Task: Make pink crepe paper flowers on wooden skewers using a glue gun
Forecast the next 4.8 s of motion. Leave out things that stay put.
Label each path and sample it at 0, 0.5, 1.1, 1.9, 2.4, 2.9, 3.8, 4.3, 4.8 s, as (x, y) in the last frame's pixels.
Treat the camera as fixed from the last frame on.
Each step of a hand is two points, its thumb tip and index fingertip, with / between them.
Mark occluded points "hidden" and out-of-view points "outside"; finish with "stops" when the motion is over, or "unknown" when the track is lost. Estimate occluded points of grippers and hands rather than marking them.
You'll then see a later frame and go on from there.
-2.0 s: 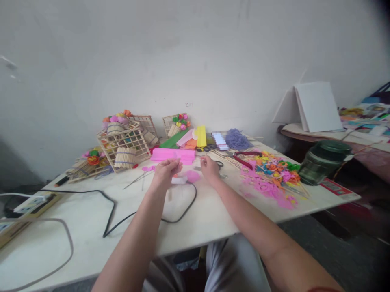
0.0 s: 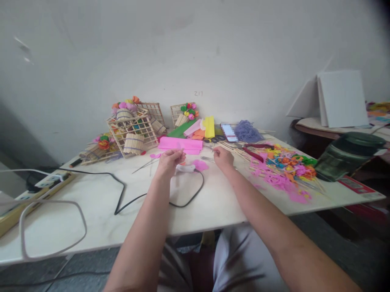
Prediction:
pink crepe paper petal: (182, 145) (184, 146) (171, 144) (148, 141) (175, 148) (181, 150) stops
white hot glue gun: (186, 168) (186, 168) (182, 168) (189, 155) (206, 146) (204, 145) stops
left hand: (183, 151)/(183, 152) (184, 153)/(184, 154) (173, 148)/(173, 147) (154, 145)/(152, 143) (178, 153)/(177, 154) (181, 154)/(181, 155) stops
right hand: (216, 153)/(213, 150) (221, 152)/(219, 152) (188, 170)/(185, 158) (193, 160)/(194, 156) (199, 154)/(199, 157) (200, 155)/(197, 159) (197, 157)/(201, 165) stops

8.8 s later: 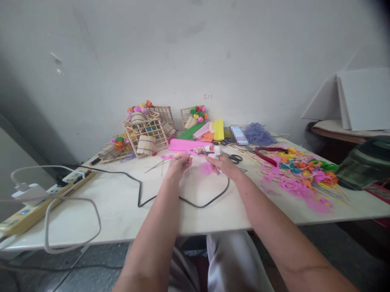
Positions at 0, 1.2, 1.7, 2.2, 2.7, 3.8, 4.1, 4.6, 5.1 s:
pink crepe paper petal: (190, 152) (191, 152) (190, 152) (190, 151) (190, 152) (190, 152) (190, 152) (187, 149) (171, 140)
white hot glue gun: (211, 150) (211, 150) (212, 149) (212, 150) (210, 151) (209, 151) (209, 151) (211, 150) (189, 165)
left hand: (190, 156)/(190, 156) (192, 158)/(193, 157) (189, 156)/(190, 156) (189, 157)/(190, 156) (190, 157)/(190, 156) (190, 156)/(189, 155) (189, 156)/(189, 155) (188, 155)/(187, 154) (176, 146)/(175, 144)
right hand: (207, 159)/(212, 167) (207, 158)/(211, 166) (207, 157)/(212, 166) (207, 158)/(211, 166) (206, 160)/(212, 169) (205, 160)/(212, 169) (205, 159)/(213, 170) (205, 156)/(209, 162) (195, 171)/(193, 160)

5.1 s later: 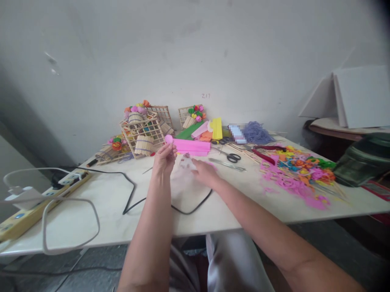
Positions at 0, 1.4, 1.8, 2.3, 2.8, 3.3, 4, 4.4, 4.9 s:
pink crepe paper petal: (169, 140) (194, 148) (196, 148) (201, 152) (202, 153) (202, 151) (203, 152) (203, 152) (206, 150)
white hot glue gun: (187, 165) (194, 172) stops
thin wire stem: hidden (213, 162) (211, 159) (205, 156) (203, 157) (205, 155) (204, 156) (204, 156) (209, 153)
left hand: (174, 146)/(172, 144) (196, 155)/(196, 155) (197, 155)/(196, 155) (198, 155)/(198, 155) (199, 157)/(199, 157) (201, 157)/(201, 157) stops
right hand: (193, 171)/(191, 160) (217, 167)/(216, 167) (215, 159)/(213, 161) (209, 157)/(205, 157) (208, 160)/(203, 160) (205, 155)/(204, 158) (205, 156)/(205, 158) (205, 155)/(207, 158) (211, 147)/(212, 148)

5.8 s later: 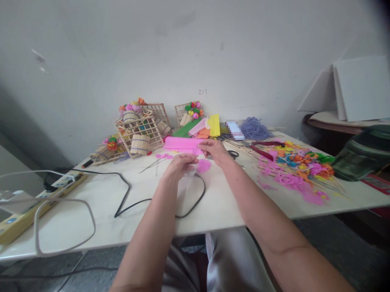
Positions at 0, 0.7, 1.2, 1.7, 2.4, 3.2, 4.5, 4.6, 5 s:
right hand: (199, 146)/(199, 146) (197, 147)/(198, 145) (195, 148)/(197, 152) (194, 149)/(197, 152) (195, 148)/(199, 151) (193, 149)/(199, 153) (204, 139)/(198, 146) (203, 140)/(198, 146) (198, 146)/(197, 149)

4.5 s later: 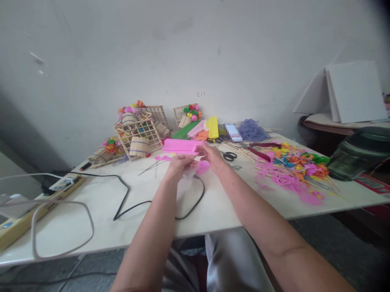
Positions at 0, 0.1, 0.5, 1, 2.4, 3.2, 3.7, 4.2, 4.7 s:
thin wire stem: (199, 156) (198, 155) (199, 157) (200, 157) (200, 158) (202, 157) (202, 158) (203, 154) (208, 154)
left hand: (195, 157)/(195, 158) (195, 156)/(195, 158) (199, 158)/(197, 160) (200, 160)/(198, 161) (200, 160)/(197, 162) (201, 162)/(199, 164) (201, 161)/(199, 162) (197, 164)/(195, 166) (198, 164)/(197, 164)
right hand: (202, 141)/(196, 147) (202, 142)/(197, 148) (197, 148)/(196, 151) (197, 150)/(199, 152) (198, 150)/(196, 155) (199, 150)/(200, 154) (196, 154)/(198, 155) (202, 147)/(202, 151) (205, 143)/(204, 148)

